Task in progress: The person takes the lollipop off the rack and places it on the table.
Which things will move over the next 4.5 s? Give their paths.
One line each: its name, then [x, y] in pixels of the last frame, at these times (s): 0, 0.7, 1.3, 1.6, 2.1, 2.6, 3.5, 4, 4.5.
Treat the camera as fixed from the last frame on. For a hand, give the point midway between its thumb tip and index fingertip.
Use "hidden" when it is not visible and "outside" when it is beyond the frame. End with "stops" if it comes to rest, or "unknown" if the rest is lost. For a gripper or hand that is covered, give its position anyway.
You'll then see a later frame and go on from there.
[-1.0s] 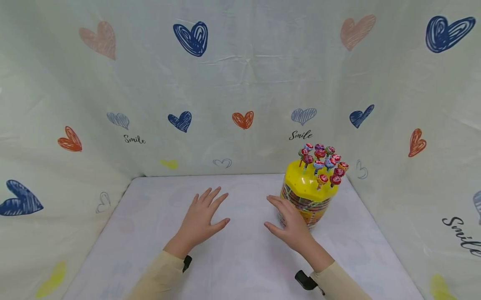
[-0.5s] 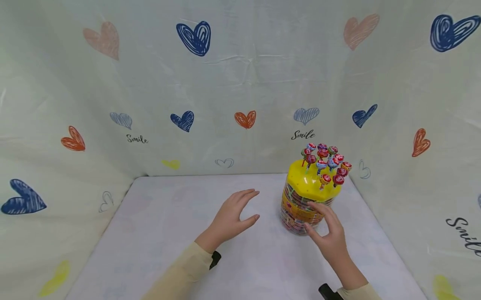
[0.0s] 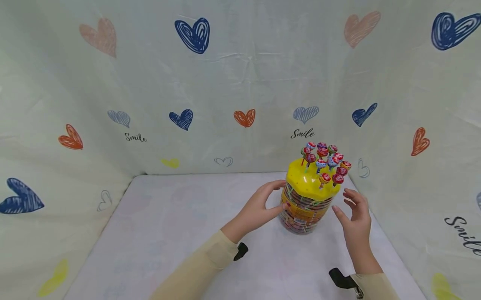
orange lollipop with yellow stick: [325, 178] [325, 178] [325, 180] [324, 177] [296, 170] [264, 176] [253, 201] [251, 208] [251, 209]
left hand: [286, 194] [321, 188] [330, 189] [328, 185] [300, 176] [266, 180] [253, 207] [251, 215] [251, 215]
right hand: [339, 198] [333, 179] [331, 179] stops

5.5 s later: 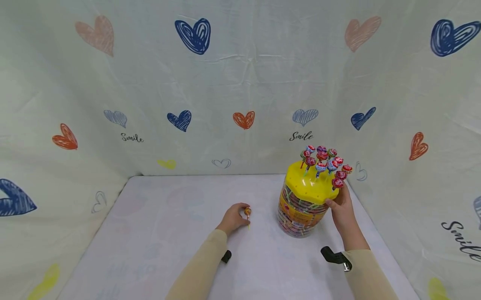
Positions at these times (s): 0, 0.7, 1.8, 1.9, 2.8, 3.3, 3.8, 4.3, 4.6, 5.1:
dark red lollipop with green stick: [310, 162] [310, 162] [310, 162] [310, 162] [287, 154] [257, 168] [238, 188] [232, 202] [232, 206] [236, 210]
left hand: [248, 217] [269, 193] [312, 170] [313, 171] [290, 160] [257, 174] [238, 193] [232, 206] [233, 213] [236, 217]

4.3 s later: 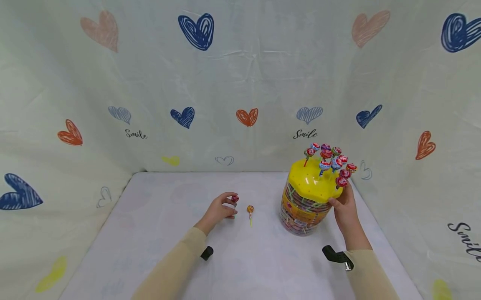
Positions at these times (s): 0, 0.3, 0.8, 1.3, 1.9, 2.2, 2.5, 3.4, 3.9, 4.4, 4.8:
dark red lollipop with green stick: [234, 199] [235, 204] [238, 207] [238, 208] [238, 208] [238, 209] [240, 210] stops
left hand: [234, 204] [236, 210] [238, 215] [238, 215] [239, 216] [238, 216] [238, 216] [242, 220] [241, 218] [240, 217] [241, 214]

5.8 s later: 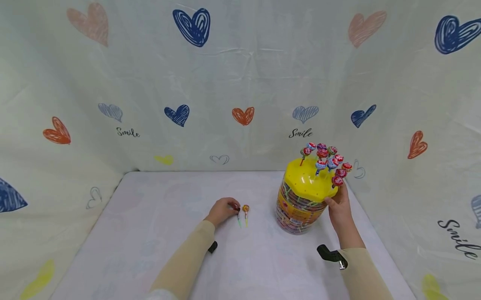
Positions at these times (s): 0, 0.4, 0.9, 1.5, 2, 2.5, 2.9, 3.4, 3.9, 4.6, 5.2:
green lollipop with red stick: [305, 152] [305, 152] [305, 152] [305, 152] [305, 152] [306, 153] [305, 153] [296, 150] [272, 163] [235, 187] [223, 201]
left hand: [237, 212] [235, 212] [235, 208] [258, 186] [293, 166] [309, 162] [310, 161] [300, 159] [276, 171] [235, 193] [224, 208]

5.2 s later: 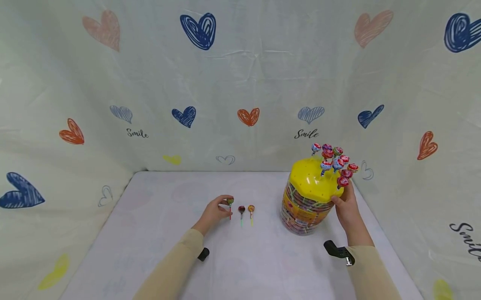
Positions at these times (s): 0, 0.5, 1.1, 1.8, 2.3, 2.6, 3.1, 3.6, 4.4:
left hand: [230, 207] [231, 214] [231, 215] [232, 217] [232, 217] [232, 217] [232, 216] [232, 216] [253, 188]

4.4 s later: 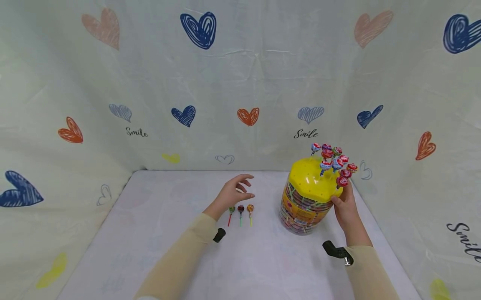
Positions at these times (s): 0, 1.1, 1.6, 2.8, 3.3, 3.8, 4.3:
blue lollipop: [325, 166] [326, 166] [326, 166] [283, 163] [253, 177] [227, 189] [220, 198]
left hand: [252, 188] [324, 177] [331, 178] [286, 171] [254, 183] [228, 194] [220, 204]

